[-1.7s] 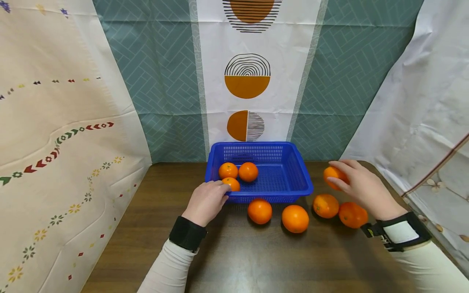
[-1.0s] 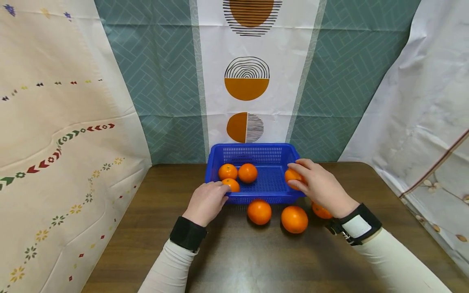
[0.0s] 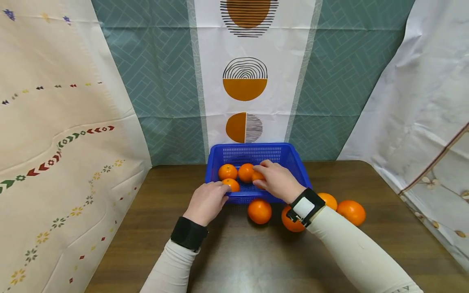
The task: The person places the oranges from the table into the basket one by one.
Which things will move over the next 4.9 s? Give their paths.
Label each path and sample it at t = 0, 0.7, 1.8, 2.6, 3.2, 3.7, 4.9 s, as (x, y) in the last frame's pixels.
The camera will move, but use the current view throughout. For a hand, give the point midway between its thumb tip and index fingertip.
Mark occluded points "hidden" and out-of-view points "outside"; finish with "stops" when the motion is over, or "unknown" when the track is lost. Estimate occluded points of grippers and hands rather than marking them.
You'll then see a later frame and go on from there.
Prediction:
orange: (261, 178) (251, 181) (249, 186) stops
right hand: (251, 177) (242, 179) (239, 183) (239, 184) (241, 181) (241, 179) (251, 182)

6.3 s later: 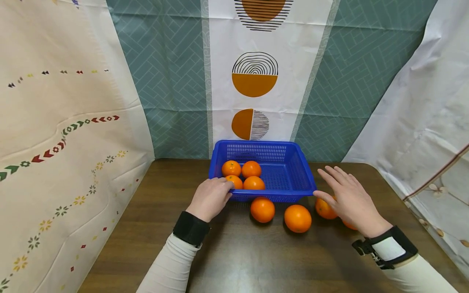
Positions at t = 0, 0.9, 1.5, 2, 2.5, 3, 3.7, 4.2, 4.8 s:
orange: (354, 218) (354, 218) (354, 218) (354, 218) (354, 215) (354, 215) (355, 215) (358, 215) (364, 213)
right hand: (315, 183) (346, 186) (353, 191) (345, 204) (342, 210) (343, 212) (344, 214) (349, 214) (354, 211)

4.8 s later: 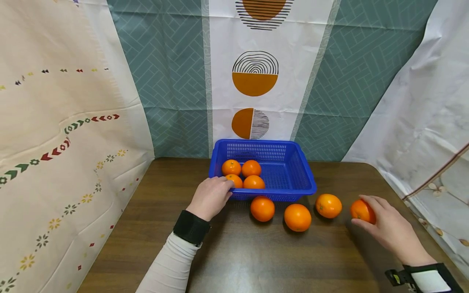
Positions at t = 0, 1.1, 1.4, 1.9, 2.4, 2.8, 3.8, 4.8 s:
orange: (364, 212) (341, 191) (333, 188) (316, 180) (302, 175) (294, 173) (281, 170) (277, 168)
right hand: (353, 211) (331, 190) (324, 186) (307, 178) (294, 174) (286, 172) (273, 169) (271, 165)

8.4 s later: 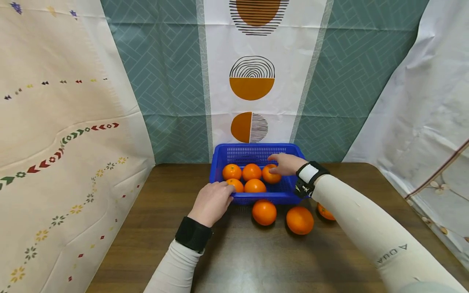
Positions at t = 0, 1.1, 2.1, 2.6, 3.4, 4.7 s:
right hand: (266, 166) (273, 169) (288, 180) (298, 185) (318, 196) (323, 209)

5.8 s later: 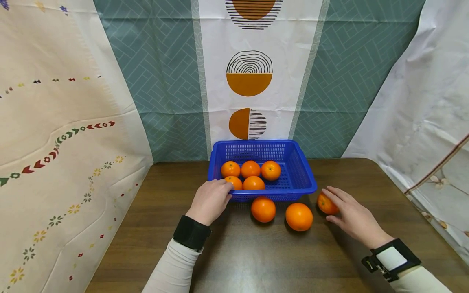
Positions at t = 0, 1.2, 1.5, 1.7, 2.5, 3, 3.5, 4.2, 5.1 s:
orange: (329, 203) (332, 201) (334, 201) (336, 202) (339, 196) (335, 191) (321, 183) (298, 173) (285, 169)
right hand: (323, 205) (327, 201) (329, 200) (330, 200) (333, 196) (329, 190) (315, 183) (292, 173) (278, 169)

